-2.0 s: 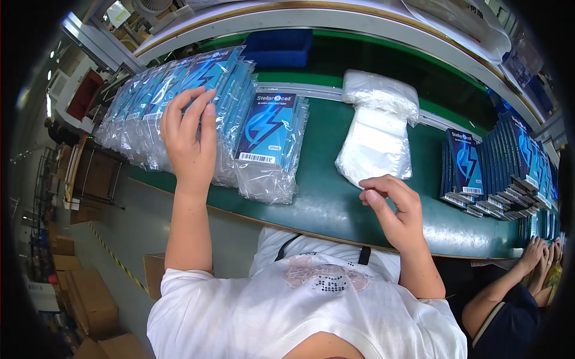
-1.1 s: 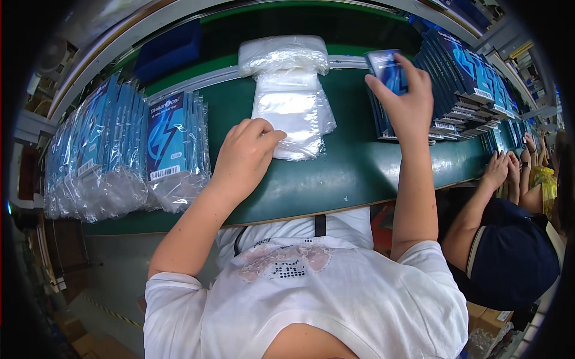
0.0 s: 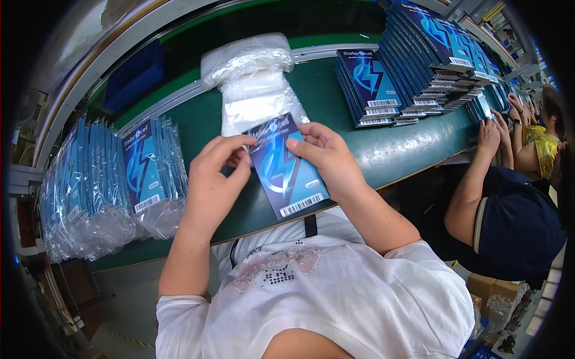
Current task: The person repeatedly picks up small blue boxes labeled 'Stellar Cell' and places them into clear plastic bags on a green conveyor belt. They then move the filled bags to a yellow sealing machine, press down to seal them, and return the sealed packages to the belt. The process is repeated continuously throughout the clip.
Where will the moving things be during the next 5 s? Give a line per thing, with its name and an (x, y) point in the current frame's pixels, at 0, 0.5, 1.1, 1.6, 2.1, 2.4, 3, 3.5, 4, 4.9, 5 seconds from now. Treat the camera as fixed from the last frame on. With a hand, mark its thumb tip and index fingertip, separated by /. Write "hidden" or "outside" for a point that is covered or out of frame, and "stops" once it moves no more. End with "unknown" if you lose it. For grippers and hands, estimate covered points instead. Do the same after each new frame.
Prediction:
blue Stellar Cell box: (286, 166) (249, 151) (291, 161) (134, 161) (135, 169) (135, 169) (135, 169) (135, 169) (135, 169) (135, 169) hidden
blue Stellar Cell box: (368, 79) (368, 79) (368, 79) (359, 78) (347, 85) (314, 180) (310, 184) (305, 161) (269, 141) (159, 133) (132, 157)
clear plastic bag: (259, 112) (210, 99) (291, 157) (137, 170) (139, 183) (139, 183) (139, 183) (139, 183) (139, 183) (139, 183) hidden
clear plastic bag: hidden hidden (256, 123) (256, 123) (256, 126) (253, 126) (250, 117) (244, 113) (252, 117) (157, 134) (133, 166)
left hand: (245, 158)/(251, 145) (223, 137)/(229, 119) (236, 171)/(264, 151) (155, 185)/(131, 157) (247, 159)/(254, 148) (245, 157)/(247, 148) (254, 140)/(254, 138) (259, 156)/(257, 137) (258, 141)/(254, 117) (168, 195)/(151, 140) (140, 202)/(122, 159)
right hand: (289, 141)/(288, 134) (268, 178)/(272, 150) (243, 233)/(215, 222) (350, 69)/(367, 48) (346, 92)/(360, 63) (327, 160)/(300, 148) (309, 172)/(290, 144) (312, 144)/(308, 127) (295, 177)/(299, 119) (261, 229)/(232, 215) (274, 168)/(258, 148)

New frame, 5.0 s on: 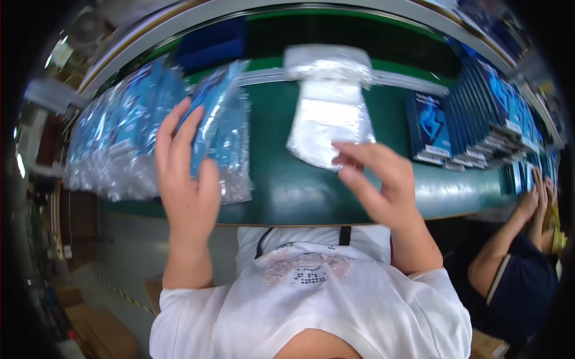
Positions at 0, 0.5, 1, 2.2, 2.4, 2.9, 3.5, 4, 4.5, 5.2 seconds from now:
blue Stellar Cell box: (211, 112) (205, 124) (205, 124) (205, 124) (205, 124) (205, 124) (205, 124) (205, 124) hidden hidden
blue Stellar Cell box: (431, 126) (420, 122) (413, 137) (355, 198) (345, 200) (345, 187) (341, 152) (401, 144) (212, 100) (197, 122)
blue Stellar Cell box: hidden hidden hidden (428, 128) (428, 128) (428, 128) (428, 128) (428, 128) (428, 128) (408, 126)
clear plastic bag: (211, 121) (208, 139) (208, 139) (208, 139) (208, 139) (208, 139) (208, 139) (208, 139) hidden hidden
clear plastic bag: (328, 127) (328, 127) (333, 127) (334, 119) (335, 121) (335, 121) (330, 114) (388, 151) (207, 108) (198, 139)
clear plastic bag: hidden hidden hidden hidden hidden hidden hidden (364, 128) (364, 128) (333, 128)
left hand: (204, 157)/(203, 110) (303, 179)/(323, 156) (312, 148)/(321, 137) (310, 144)/(316, 136) (316, 139)/(320, 132) (305, 134)/(304, 131) (320, 142)/(321, 127) (345, 167)/(362, 170) (202, 145)/(190, 92) (305, 165)/(317, 156)
right hand: (345, 171)/(339, 149) (399, 130)/(421, 106) (408, 129)/(419, 107) (372, 186)/(349, 161) (361, 192)/(335, 159) (353, 179)/(337, 149) (348, 162)/(349, 169) (403, 166)/(407, 144) (391, 126)/(408, 100) (391, 140)/(409, 112)

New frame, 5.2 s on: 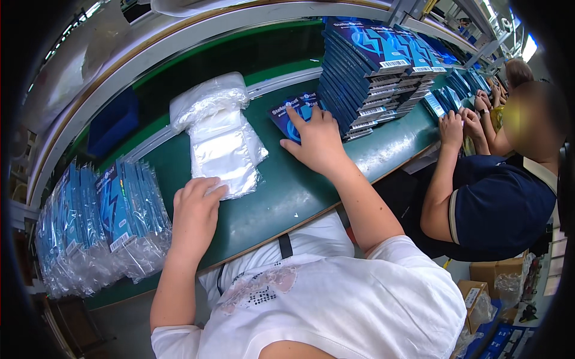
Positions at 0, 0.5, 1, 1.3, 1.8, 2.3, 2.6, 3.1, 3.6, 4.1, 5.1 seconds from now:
blue Stellar Cell box: (296, 121) (298, 152) (250, 199) (251, 186) (227, 161) (246, 190) (140, 189) (118, 191) (112, 200) stops
blue Stellar Cell box: hidden hidden (303, 136) (303, 136) (303, 136) (303, 136) (303, 136) (305, 129) (292, 141) (286, 151) (261, 198)
blue Stellar Cell box: hidden hidden (309, 105) (309, 105) (309, 105) (309, 105) (309, 105) (309, 105) (306, 121) (319, 139) (294, 144)
clear plastic bag: (222, 160) (222, 160) (221, 146) (221, 148) (202, 139) (251, 208) (139, 192) (122, 202) (117, 214) stops
left hand: (214, 203)/(221, 190) (211, 178)/(211, 164) (206, 178)/(205, 167) (216, 184)/(218, 177) (208, 156)/(213, 141) (233, 178)/(257, 162) (143, 235)/(119, 191) (135, 203)/(111, 183) (217, 198)/(225, 185) (216, 187)/(219, 172) (208, 182)/(211, 176)
right hand: (287, 142)/(293, 108) (308, 125)/(269, 131) (251, 181)/(233, 169) (254, 166)/(252, 154) (257, 206)/(262, 133) (249, 222)/(233, 218) (235, 253)/(202, 232) (290, 141)/(314, 105) (287, 155)/(309, 114) (274, 164)/(306, 125) (259, 183)/(249, 163)

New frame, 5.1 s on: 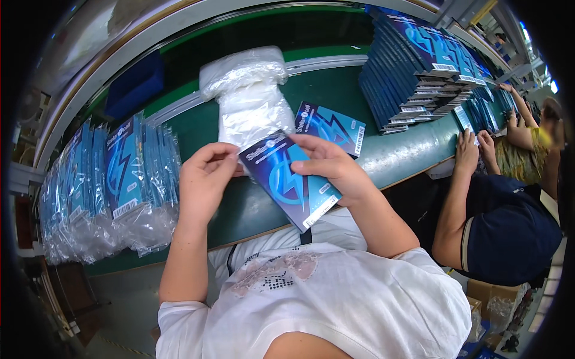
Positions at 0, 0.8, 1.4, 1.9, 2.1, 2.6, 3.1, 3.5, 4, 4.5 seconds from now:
blue Stellar Cell box: (289, 180) (250, 127) (228, 124) (129, 157) (122, 165) stops
blue Stellar Cell box: (331, 127) (331, 127) (331, 127) (331, 127) (331, 127) (312, 121) (362, 142) (308, 216) (296, 193) (276, 178)
clear plastic bag: (254, 124) (250, 127) (229, 128) (133, 169) (126, 180) stops
clear plastic bag: hidden (272, 206) (272, 206) (288, 197) (283, 197) (259, 157) (254, 146) (253, 135) (253, 131) (260, 136)
left hand: (234, 156)/(237, 150) (244, 138)/(252, 119) (223, 182)/(233, 172) (161, 182)/(118, 153) (264, 244)/(266, 218) (265, 202)/(265, 194) (264, 189)/(260, 187) (262, 174)/(261, 167) (251, 175)/(250, 167) (262, 166)/(264, 148)
right hand: (292, 164)/(280, 141) (274, 180)/(291, 89) (257, 208)/(209, 177) (297, 168)/(313, 160) (290, 167)/(305, 167) (295, 124)/(312, 108) (370, 129)/(354, 117) (316, 197)/(288, 172) (300, 176)/(295, 151) (284, 175)/(284, 183)

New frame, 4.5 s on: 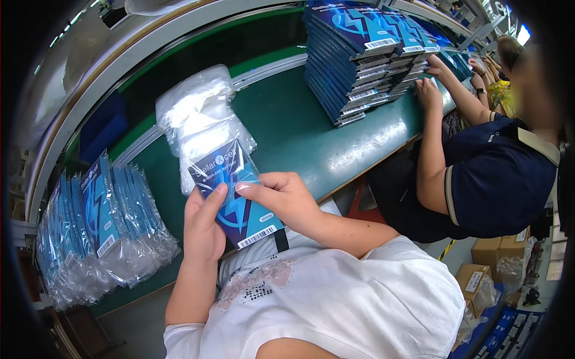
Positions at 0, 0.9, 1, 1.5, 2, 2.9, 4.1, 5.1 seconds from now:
blue Stellar Cell box: (235, 195) (215, 169) (139, 175) (91, 195) (86, 197) stops
blue Stellar Cell box: (355, 27) (355, 27) (355, 27) (355, 27) (355, 27) (355, 27) (337, 25) (277, 200)
clear plastic bag: (214, 157) (211, 178) (142, 185) (97, 205) (93, 215) stops
clear plastic bag: hidden hidden (213, 155) (213, 155) (213, 155) (213, 155) (224, 146) (224, 144)
left hand: (219, 185)/(220, 168) (202, 212)/(193, 159) (149, 234)/(114, 182) (110, 207)/(91, 192) (257, 218)/(232, 175) (329, 87)/(334, 93) (225, 192)/(225, 177) (213, 177)/(213, 162)
right hand: (241, 191)/(245, 197) (246, 276)/(204, 257) (248, 246)/(215, 214) (269, 175)/(258, 160) (384, 116)/(384, 106) (418, 81)/(394, 77) (417, 21)/outside (282, 178)/(260, 165)

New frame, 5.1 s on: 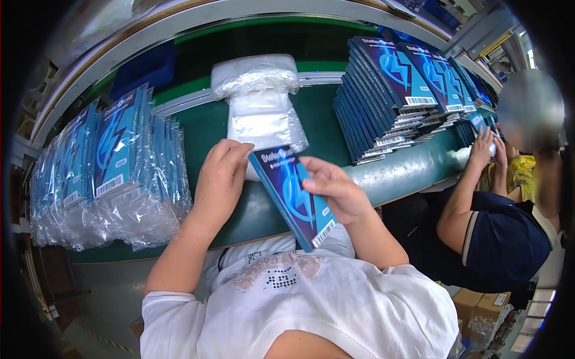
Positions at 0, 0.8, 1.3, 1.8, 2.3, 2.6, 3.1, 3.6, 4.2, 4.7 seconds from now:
blue Stellar Cell box: (292, 197) (275, 204) (300, 179) (300, 151) (292, 98) (313, 188) (132, 129) (112, 141) stops
blue Stellar Cell box: (397, 72) (397, 72) (397, 72) (397, 72) (397, 72) (397, 72) (397, 72) (397, 72) (359, 55) (276, 204)
clear plastic bag: (261, 135) (260, 130) (267, 125) (269, 117) (296, 110) (312, 192) (135, 137) (114, 158) stops
left hand: (245, 160)/(249, 148) (246, 156)/(246, 151) (247, 152)/(251, 145) (268, 146)/(260, 132) (292, 164)/(306, 157) (276, 160)/(295, 159) (137, 159)/(129, 125) (211, 200)/(205, 181) (242, 166)/(249, 153) (249, 155)/(250, 144)
right hand: (305, 182)/(288, 164) (286, 191)/(258, 165) (297, 171)/(289, 142) (312, 147)/(311, 154) (321, 146)/(344, 103) (325, 167)/(320, 149) (260, 212)/(247, 184) (398, 92)/(407, 69) (353, 83)/(371, 38) (284, 179)/(262, 160)

